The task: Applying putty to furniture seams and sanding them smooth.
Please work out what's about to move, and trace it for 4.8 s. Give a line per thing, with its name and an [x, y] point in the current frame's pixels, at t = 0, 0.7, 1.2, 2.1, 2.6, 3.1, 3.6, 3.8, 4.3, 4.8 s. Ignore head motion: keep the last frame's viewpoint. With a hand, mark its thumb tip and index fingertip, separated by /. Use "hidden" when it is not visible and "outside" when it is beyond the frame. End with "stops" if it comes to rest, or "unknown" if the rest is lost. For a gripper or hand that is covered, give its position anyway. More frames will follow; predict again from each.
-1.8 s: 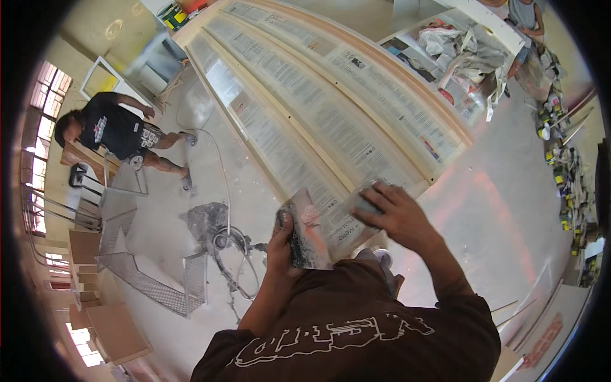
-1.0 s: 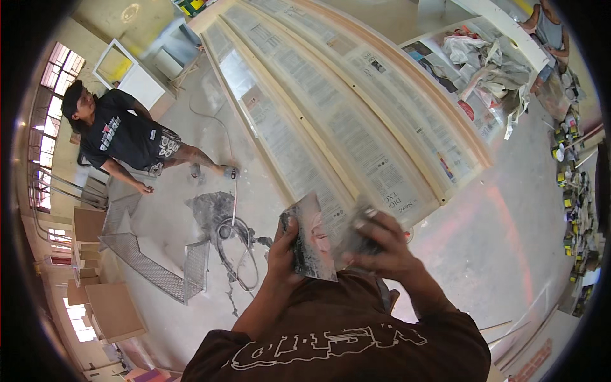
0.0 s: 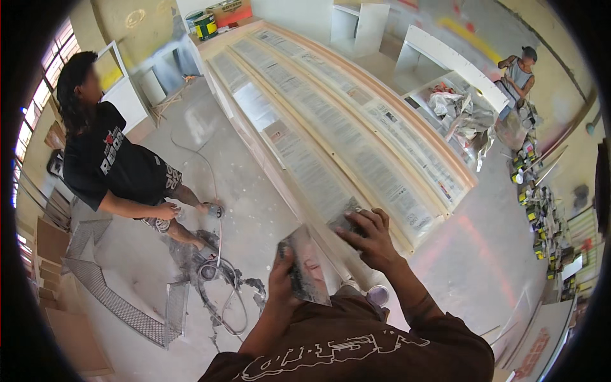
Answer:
metal scraper with pink putty blob: [305, 265] [238, 224] [256, 173] [277, 128] [286, 128] [297, 114] [304, 144] [304, 153] [296, 124] [268, 123]
gray metal putty scraper: [347, 219] [276, 228] [271, 171] [316, 128] [297, 127] [307, 150] [313, 139] [326, 154] [354, 22] [343, 7]
left hand: [289, 249]/[301, 236] [224, 222]/[228, 218] [249, 168]/[266, 168] [276, 114]/[287, 118] [290, 114]/[302, 120] [293, 100]/[300, 104] [302, 126]/[311, 132] [304, 134]/[315, 141] [285, 106]/[301, 111] [265, 107]/[277, 110]
right hand: [356, 239]/[340, 229] [279, 225]/[281, 228] [283, 186]/[261, 177] [307, 146]/[303, 126] [289, 141]/[283, 117] [309, 149]/[310, 153] [307, 153]/[303, 131] [319, 173]/[311, 150] [359, 36]/[351, 21] [344, 15]/[347, 11]

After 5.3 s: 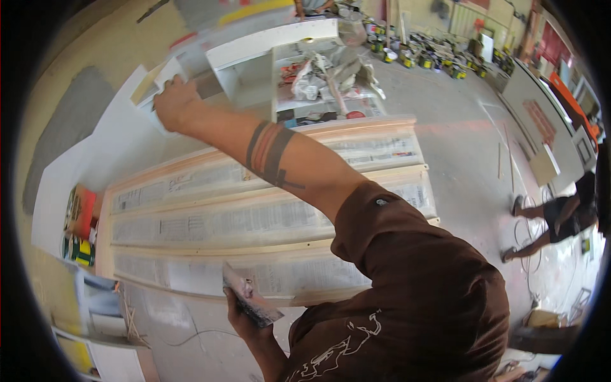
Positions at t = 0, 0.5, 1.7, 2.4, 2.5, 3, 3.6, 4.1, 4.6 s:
metal scraper with pink putty blob: [250, 297] [253, 277] [256, 295] [250, 257] [256, 256] [284, 283] [268, 273] [277, 287] [276, 284]
gray metal putty scraper: [158, 102] [270, 239] [279, 249] [311, 251] [311, 250] [291, 256] [300, 256] [287, 270] [306, 239]
left hand: [228, 290]/[239, 274] [230, 278]/[232, 270] [239, 294]/[247, 276] [230, 254]/[224, 247] [238, 256]/[233, 249] [277, 263]/[268, 252] [255, 270]/[254, 263] [257, 279]/[266, 265] [250, 272]/[265, 262]
right hand: [168, 114]/[165, 104] [298, 251]/[262, 256] [302, 266]/[277, 265] [315, 255]/[315, 246] [315, 252]/[316, 244] [313, 268]/[297, 253] [321, 264]/[297, 269] [312, 286]/[285, 286] [321, 249]/[302, 245]

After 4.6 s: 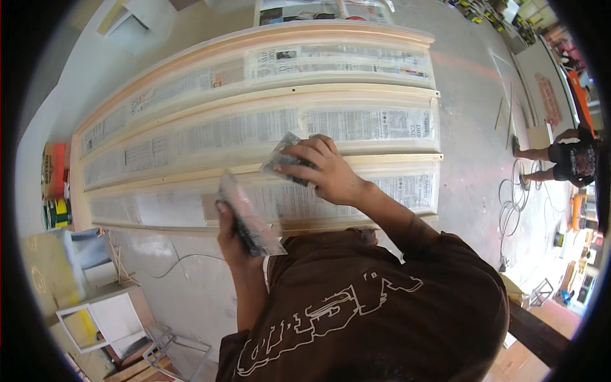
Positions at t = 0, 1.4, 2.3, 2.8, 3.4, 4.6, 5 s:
metal scraper with pink putty blob: [250, 218] [250, 202] [274, 215] [244, 210] [288, 229] [222, 223] [213, 218]
gray metal putty scraper: [290, 159] [308, 182] [298, 192] [300, 206] [307, 198] [300, 186] [305, 176]
left hand: [219, 205]/[237, 189] [227, 194]/[229, 179] [244, 203]/[260, 183] [226, 210]/[228, 202] [257, 219]/[267, 204] [210, 231]/[217, 219] [199, 225]/[210, 216]
right hand: [307, 173]/[284, 168] [325, 209]/[297, 209] [301, 213]/[284, 206] [304, 203]/[305, 196] [323, 211]/[295, 217] [316, 198]/[296, 180] [314, 190]/[298, 171]

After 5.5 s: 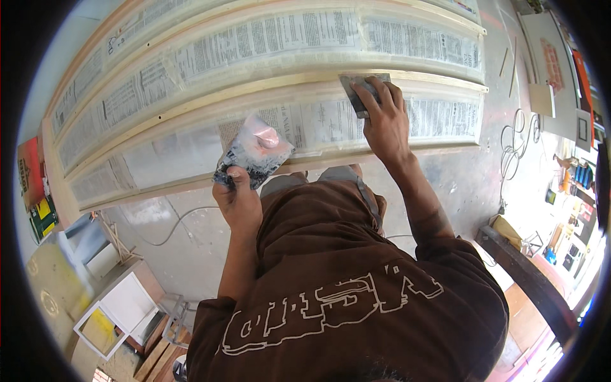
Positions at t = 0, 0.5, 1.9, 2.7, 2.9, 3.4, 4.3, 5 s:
metal scraper with pink putty blob: [254, 154] [256, 156] [430, 137] [457, 158] [457, 155] [471, 149] [339, 247] [263, 250]
gray metal putty scraper: [365, 94] [364, 89] [480, 99] [498, 156] [486, 152] [473, 173] [404, 226] [314, 213]
left hand: [232, 171]/[241, 151] [236, 176]/[242, 161] [417, 113]/[428, 108] [457, 130]/[457, 132] [458, 129]/[455, 124] [474, 157]/[468, 134] [319, 231]/[340, 226] [244, 236]/[257, 232]
right hand: [374, 110]/[359, 86] [372, 105]/[356, 83] [482, 112]/[479, 94] [492, 171]/[503, 163] [481, 164]/[488, 150] [484, 170]/[474, 159] [403, 231]/[405, 216] [317, 217]/[311, 203]

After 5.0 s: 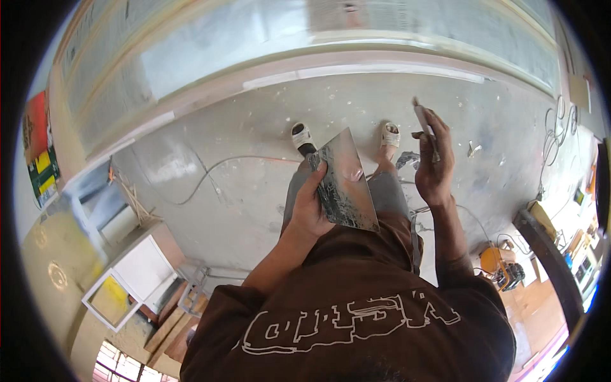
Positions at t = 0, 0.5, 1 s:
metal scraper with pink putty blob: [343, 183] [250, 174] [224, 163]
gray metal putty scraper: [425, 129] [294, 118] [284, 90]
left hand: [316, 162]/[337, 156] [227, 160]/[249, 151] [205, 152]/[224, 146]
right hand: [427, 138]/[425, 113] [314, 142]/[282, 107] [302, 114]/[269, 80]

